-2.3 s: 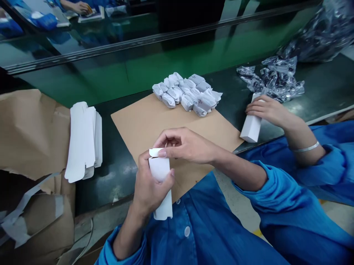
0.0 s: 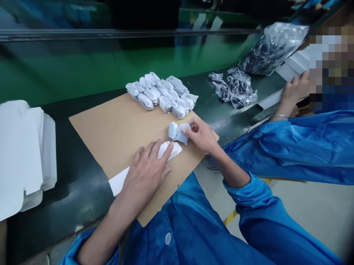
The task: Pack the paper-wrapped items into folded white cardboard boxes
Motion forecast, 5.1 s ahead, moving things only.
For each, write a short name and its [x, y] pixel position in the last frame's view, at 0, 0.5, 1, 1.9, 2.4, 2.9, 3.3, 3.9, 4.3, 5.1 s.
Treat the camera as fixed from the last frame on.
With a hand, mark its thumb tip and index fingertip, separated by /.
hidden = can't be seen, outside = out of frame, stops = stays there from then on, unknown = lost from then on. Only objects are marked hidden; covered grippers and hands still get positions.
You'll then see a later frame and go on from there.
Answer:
white cardboard box: [144, 169] [135, 172] [133, 171] stops
paper-wrapped item: [183, 133] [182, 144] [178, 101] [167, 110] [182, 126] [181, 143] [180, 152] [184, 132] [173, 150] hidden
paper-wrapped item: [173, 131] [175, 132] [178, 119] [156, 161] [167, 184] [121, 110] stops
left hand: [165, 164]/[170, 146] [157, 165]/[169, 159] [157, 164]/[167, 158] [152, 147]/[149, 132] [172, 188]/[175, 177] [165, 158]/[161, 146] [152, 163]/[158, 159] [166, 169]/[163, 154] [157, 163]/[168, 156] [163, 166]/[169, 159]
right hand: [183, 126]/[187, 126] [183, 147]/[181, 139] [174, 102]/[177, 109] [174, 107]/[170, 113] [188, 124]/[183, 130] [189, 149]/[175, 140] [190, 156]/[172, 149] [184, 142]/[182, 129] [174, 155]/[173, 146] [161, 155]/[154, 141]

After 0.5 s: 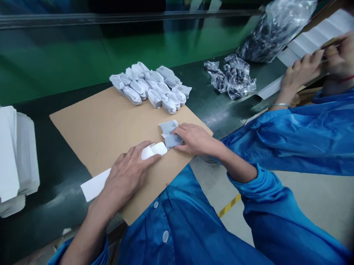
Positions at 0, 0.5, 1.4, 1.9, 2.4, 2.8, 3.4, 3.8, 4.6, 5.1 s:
white cardboard box: [123, 172] [121, 170] [117, 168] [117, 168] [117, 168] [117, 168] [117, 168] [121, 167] [117, 169] [199, 116]
paper-wrapped item: [173, 139] [163, 92] [149, 103] [171, 120] [165, 140] [165, 150] [173, 126] [164, 146] hidden hidden
paper-wrapped item: [169, 127] [170, 112] [149, 157] [161, 180] [105, 106] stops
left hand: [146, 163]/[160, 156] [147, 162]/[158, 155] [138, 145]/[134, 129] [163, 186]/[166, 175] [148, 157]/[144, 144] [132, 164]/[140, 159] [152, 169]/[148, 153] [147, 161]/[159, 153] [151, 164]/[157, 156] outside
right hand: [175, 142]/[172, 133] [157, 93]/[164, 101] [156, 99]/[154, 106] [176, 117]/[172, 124] [173, 147]/[161, 137] [174, 154]/[158, 146] [173, 138]/[171, 123] [165, 152]/[163, 142] [149, 152]/[141, 138] [180, 100]/[173, 87]

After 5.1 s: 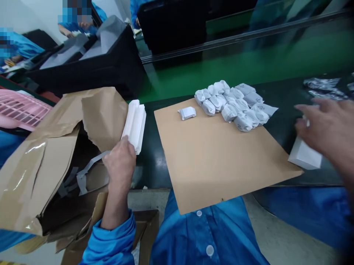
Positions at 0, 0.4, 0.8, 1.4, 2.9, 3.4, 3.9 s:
white cardboard box: [306, 147] [317, 142] [317, 142] [317, 142] hidden hidden hidden
white cardboard box: [131, 127] [198, 157] [214, 170] [220, 152] [208, 186] [193, 157] [198, 162]
paper-wrapped item: [188, 113] [188, 113] [188, 113] [188, 113] [188, 113] [188, 117] [215, 134]
left hand: [126, 142]/[124, 136] [189, 186]/[170, 162] [182, 163]/[183, 158] [177, 160]/[172, 145] [204, 173]/[195, 144] [169, 132]/[166, 133] [202, 175]/[210, 158]
right hand: [272, 123]/[267, 109] [197, 159]/[197, 157] [210, 182]/[205, 155] [225, 160]/[223, 145] [201, 170]/[191, 161] [190, 121]/[183, 115] [216, 136]/[214, 128]

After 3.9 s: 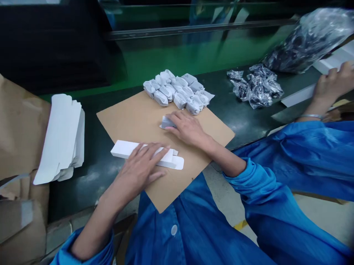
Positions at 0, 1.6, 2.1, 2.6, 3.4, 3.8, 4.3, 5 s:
white cardboard box: [147, 155] [136, 167] [184, 141] [239, 113] [239, 113] [239, 113] hidden hidden
white cardboard box: hidden hidden [59, 128] [90, 131] [169, 160] [167, 155] [150, 168] [156, 175]
left hand: [160, 165]/[165, 147] [159, 165]/[166, 158] [73, 150]/[64, 142] [118, 163]/[118, 143] [141, 170]/[148, 158] [133, 154]/[134, 144] [161, 155]/[140, 133] [169, 161]/[134, 131]
right hand: [168, 124]/[167, 117] [163, 165]/[158, 143] unknown

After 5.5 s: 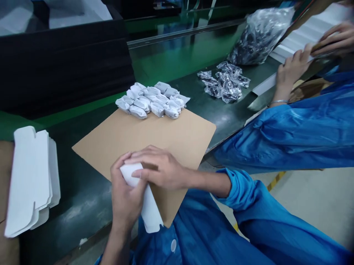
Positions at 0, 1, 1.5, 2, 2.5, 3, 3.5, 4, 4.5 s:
white cardboard box: [143, 197] [116, 163] [125, 179] [126, 188] [121, 191] [113, 196] [116, 196] [135, 179] [197, 112]
paper-wrapped item: hidden [167, 143] [175, 142] [170, 171] [159, 172] [154, 170] [155, 181] hidden hidden
left hand: [144, 167]/[128, 153] [80, 155]/[80, 151] [149, 175]/[165, 165] [146, 188]/[163, 178] [143, 187]/[159, 182] [145, 189]/[155, 184] [150, 197]/[159, 191] [153, 187]/[157, 180] [15, 206]/[14, 194]
right hand: [136, 165]/[127, 156] [168, 145]/[165, 136] [176, 150]/[172, 138] [175, 172]/[165, 169] [161, 175]/[154, 160] [159, 174]/[151, 166] [159, 182]/[152, 179] [158, 159]/[152, 148] [170, 125]/[167, 114]

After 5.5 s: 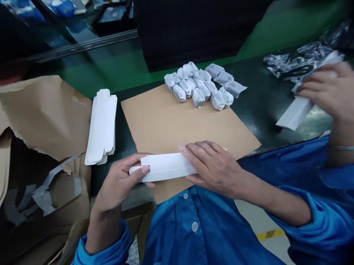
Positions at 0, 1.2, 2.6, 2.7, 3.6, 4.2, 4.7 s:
white cardboard box: [174, 165] [164, 160] [163, 159] [156, 154] [161, 157] [159, 158] [166, 154]
paper-wrapped item: hidden hidden hidden hidden [245, 109] [196, 156] hidden
left hand: [150, 167]/[154, 160] [177, 149]/[152, 131] [157, 138]/[146, 132] [145, 134]/[138, 129] [181, 158]/[191, 147] [177, 164]/[192, 165] [179, 159]/[186, 151]
right hand: [187, 170]/[178, 149] [172, 181]/[169, 148] [201, 127]/[194, 113] [221, 104]/[215, 96] [248, 114]/[243, 106] [197, 162]/[192, 151] [196, 142]/[190, 132]

